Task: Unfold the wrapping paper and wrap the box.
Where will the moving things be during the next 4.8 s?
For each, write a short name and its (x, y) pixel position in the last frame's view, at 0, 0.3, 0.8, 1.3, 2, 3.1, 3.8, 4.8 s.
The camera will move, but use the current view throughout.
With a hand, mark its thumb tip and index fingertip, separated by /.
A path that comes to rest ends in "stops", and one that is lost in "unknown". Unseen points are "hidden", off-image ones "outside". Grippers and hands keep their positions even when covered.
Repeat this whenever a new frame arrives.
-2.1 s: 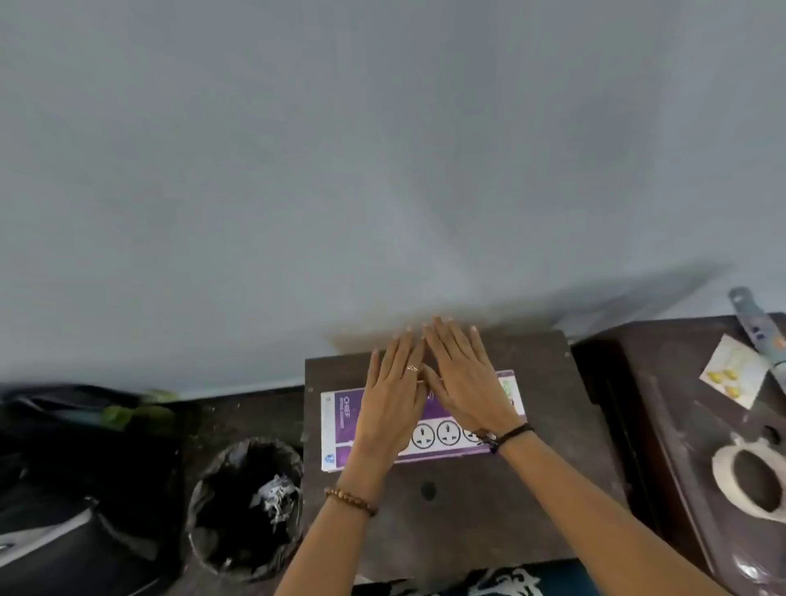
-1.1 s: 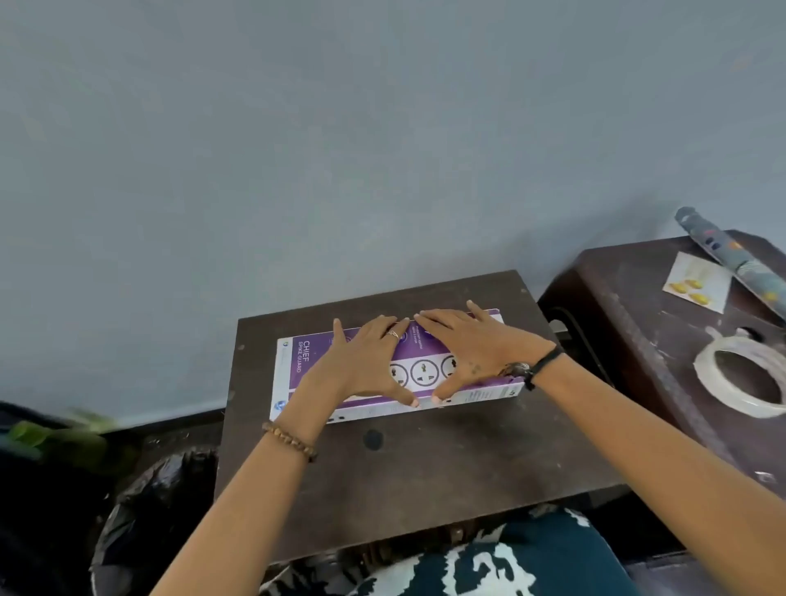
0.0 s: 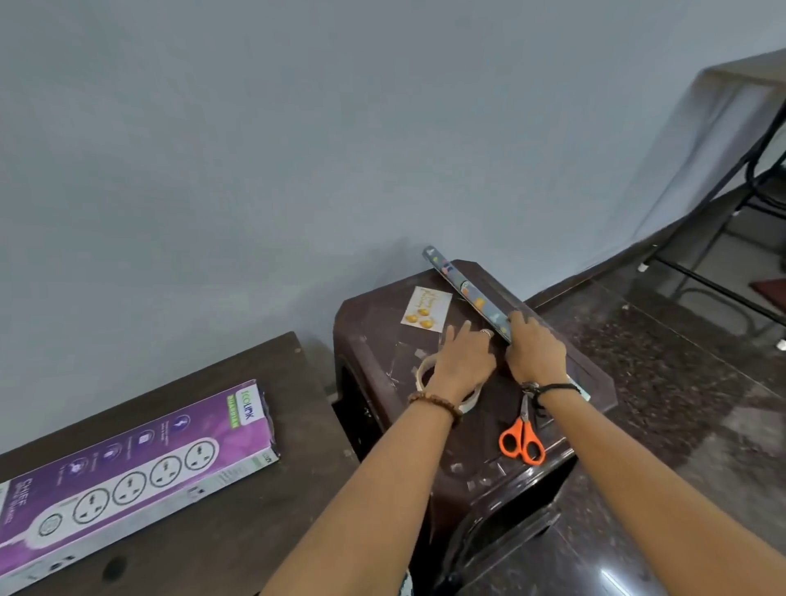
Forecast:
purple and white power strip box: (126, 479) (126, 479) (126, 479) (126, 479) (156, 469) (88, 456) (152, 452) (139, 434)
blue patterned wrapping paper: (494, 317) (447, 277) (204, 413) (195, 426) (161, 404) (186, 488) (200, 491) (187, 471)
left hand: (484, 349)/(484, 333) (449, 296)/(450, 295) (161, 432)/(158, 430) (120, 482)/(101, 469) (110, 413)/(112, 388) (124, 500)/(114, 480) (129, 528)/(132, 493) (139, 564)/(141, 499)
right hand: (517, 340)/(516, 322) (463, 310)/(468, 288) (177, 465)/(185, 434) (171, 444)/(166, 415) (162, 514)/(151, 433) (127, 503)/(101, 416) (150, 473)/(152, 407) (191, 440)/(122, 409)

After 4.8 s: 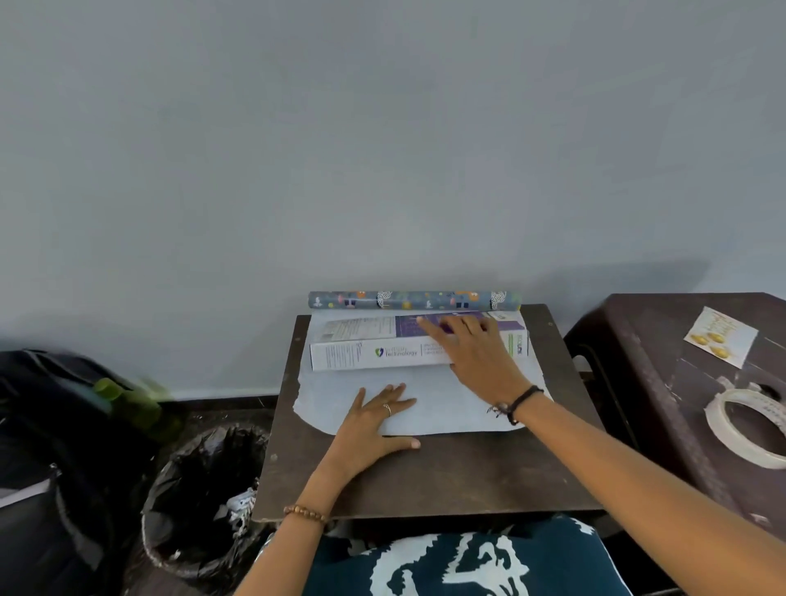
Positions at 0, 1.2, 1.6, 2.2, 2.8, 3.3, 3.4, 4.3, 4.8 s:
purple and white power strip box: (419, 340) (428, 425) (434, 423) (429, 369) (437, 394) (432, 394) (431, 397) (432, 406) (433, 410)
blue patterned wrapping paper: (418, 383) (430, 473) (447, 494) (441, 467) (453, 506) (454, 484) (453, 483) (448, 491) (454, 491)
left hand: (424, 439)/(416, 391) (422, 514)/(416, 490) (438, 572)/(434, 581) (440, 476)/(421, 415) (453, 537)/(448, 453) (443, 433)/(431, 361) (443, 433)/(432, 366) (443, 436)/(431, 370) (446, 434)/(437, 377)
right hand: (462, 364)/(429, 318) (467, 490)/(445, 441) (456, 452)/(435, 411) (448, 399)/(437, 350) (458, 426)/(443, 383) (450, 341)/(450, 338) (438, 345)/(437, 342) (447, 329)/(438, 303) (452, 365)/(447, 334)

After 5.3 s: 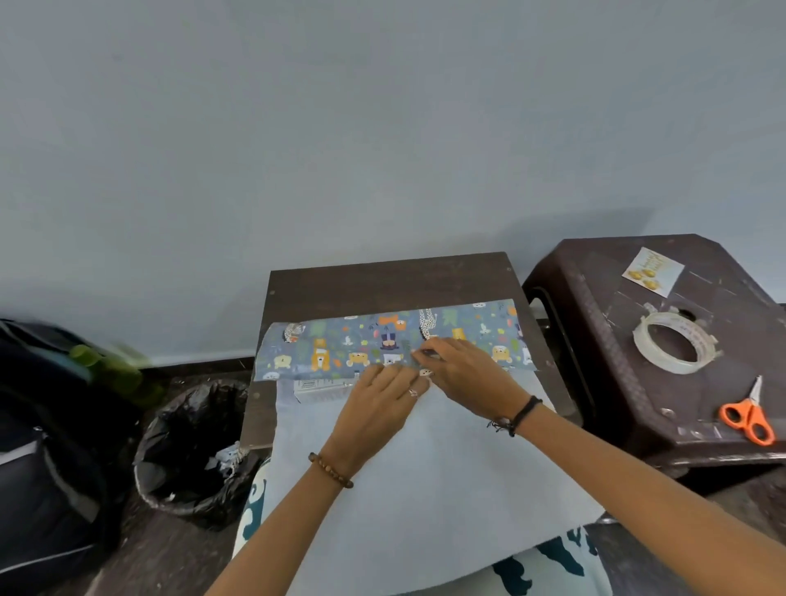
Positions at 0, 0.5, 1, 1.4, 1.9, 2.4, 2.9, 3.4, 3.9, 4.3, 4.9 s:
blue patterned wrapping paper: (418, 430) (414, 435) (412, 435) (411, 431) (409, 436) (413, 438) (412, 438) (409, 423) (411, 421) (389, 417) (364, 417)
left hand: (410, 386)/(422, 376) (371, 414)/(373, 350) (385, 401)/(367, 315) (399, 385)/(368, 316) (342, 372)/(308, 329) (392, 421)/(388, 337) (387, 388)/(386, 355) (384, 371)/(395, 316) (375, 362)/(407, 316) (356, 358)/(388, 313) (341, 357)/(360, 325)
right hand: (434, 379)/(421, 359) (443, 383)/(421, 361) (383, 308)/(376, 301) (459, 314)/(495, 300) (389, 344)/(414, 343) (400, 375)/(408, 329) (419, 376)/(412, 336) (421, 366)/(410, 322) (478, 362)/(487, 314) (464, 365)/(468, 316) (365, 358)/(370, 317)

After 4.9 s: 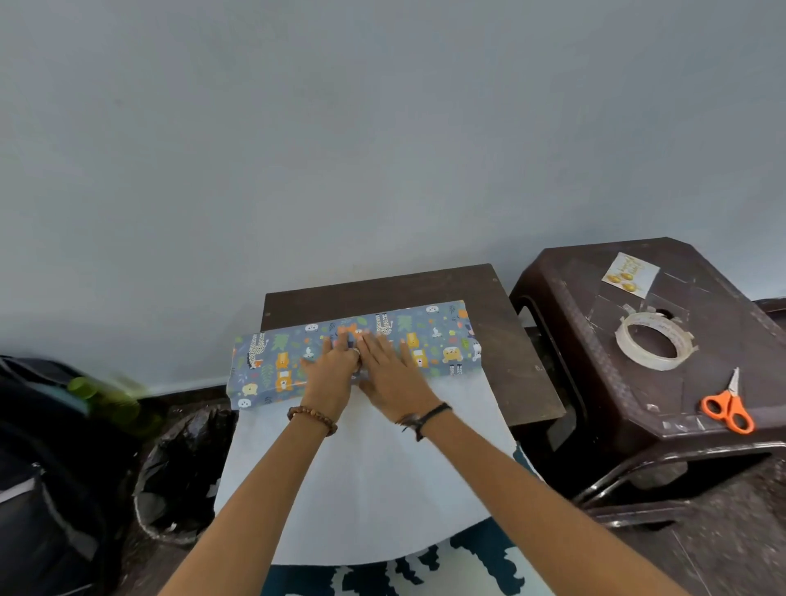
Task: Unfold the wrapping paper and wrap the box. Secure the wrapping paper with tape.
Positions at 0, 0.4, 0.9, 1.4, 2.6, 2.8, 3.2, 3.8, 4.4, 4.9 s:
blue patterned wrapping paper: (362, 430) (367, 427) (377, 405) stops
roll of clear tape: (653, 339) (653, 339) (653, 339) (645, 339) (492, 296) stops
orange-handled scissors: (729, 402) (729, 402) (729, 402) (729, 402) (729, 402) (729, 402) (734, 395) (662, 357) (510, 348) (512, 354)
left hand: (337, 373)/(355, 340) (372, 395)/(371, 333) (550, 313)/(548, 321) (640, 342)/(603, 328) (501, 274)/(491, 259) (608, 293)/(614, 298) (736, 402)/(716, 408) (656, 367)/(655, 368) (507, 362)/(500, 373) (408, 333)/(391, 299)
right hand: (360, 372)/(363, 332) (418, 363)/(438, 322) (621, 312)/(610, 308) (681, 350)/(705, 355) (523, 275)/(541, 277) (630, 280)/(634, 273) (779, 411)/(784, 400) (670, 368)/(674, 358) (527, 357)/(524, 350) (448, 323)/(440, 310)

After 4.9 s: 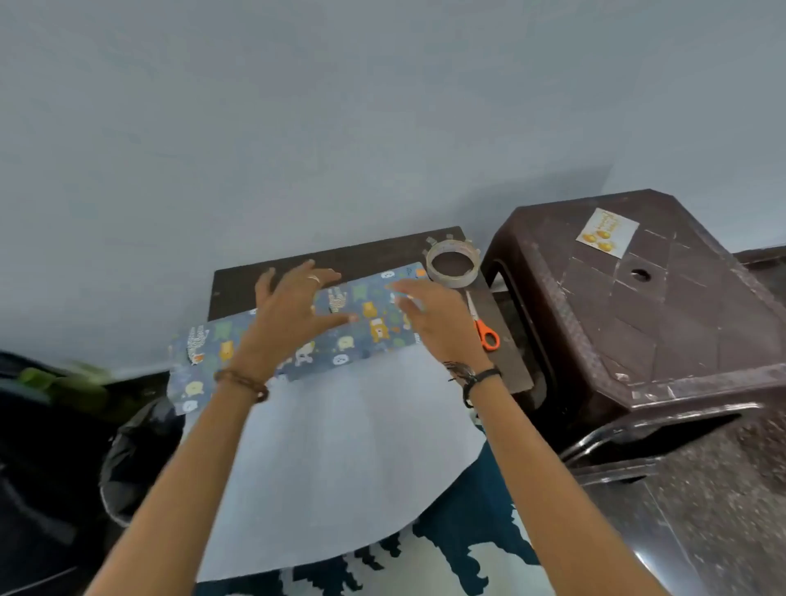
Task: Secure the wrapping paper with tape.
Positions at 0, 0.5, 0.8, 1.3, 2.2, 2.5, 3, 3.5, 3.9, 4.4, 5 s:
blue patterned wrapping paper: (329, 412) (318, 408) stops
left hand: (358, 311)/(340, 273) (323, 340)/(321, 287) (312, 350)/(324, 278) (314, 355)/(320, 287) (313, 355)/(317, 299) (316, 354)/(317, 291) (204, 341)/(195, 347) (330, 337)/(314, 288) (322, 347)/(312, 293) (309, 357)/(311, 307) (300, 355)/(312, 313)
right hand: (402, 297)/(395, 283) (337, 359)/(333, 319) (331, 347)/(322, 300) (325, 401)/(323, 367) (323, 285)/(325, 282) (339, 272)/(354, 265) (321, 294)/(328, 271) (323, 294)/(329, 266) (332, 344)/(337, 315) (351, 344)/(335, 311) (354, 341)/(331, 306)

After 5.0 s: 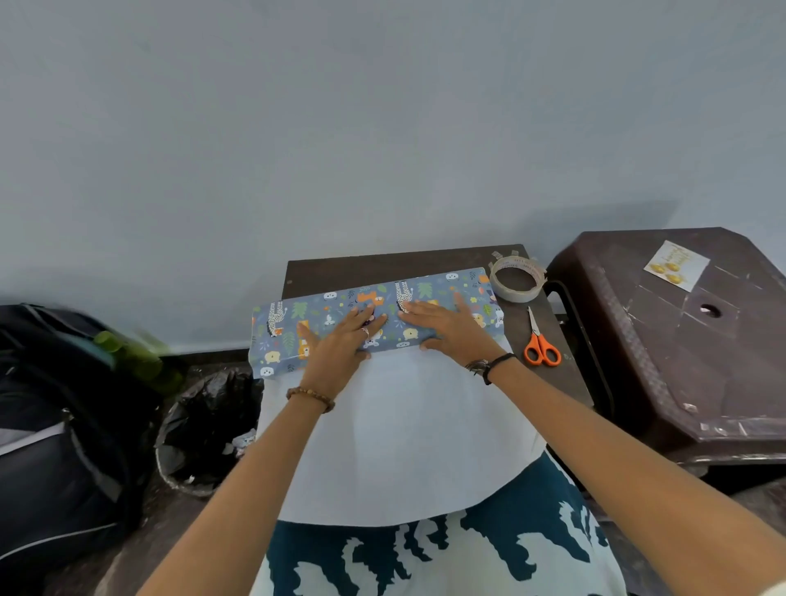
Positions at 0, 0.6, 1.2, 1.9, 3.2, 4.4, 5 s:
left hand: (367, 347)/(383, 309) (363, 338)/(324, 314) (403, 340)/(401, 312) (389, 336)/(401, 292) (391, 329)/(403, 286) stops
right hand: (418, 340)/(400, 305) (412, 338)/(401, 308) (416, 339)/(400, 308) (416, 339)/(406, 305) (496, 252)/(501, 252) (484, 252)/(483, 261) (476, 241)/(477, 250)

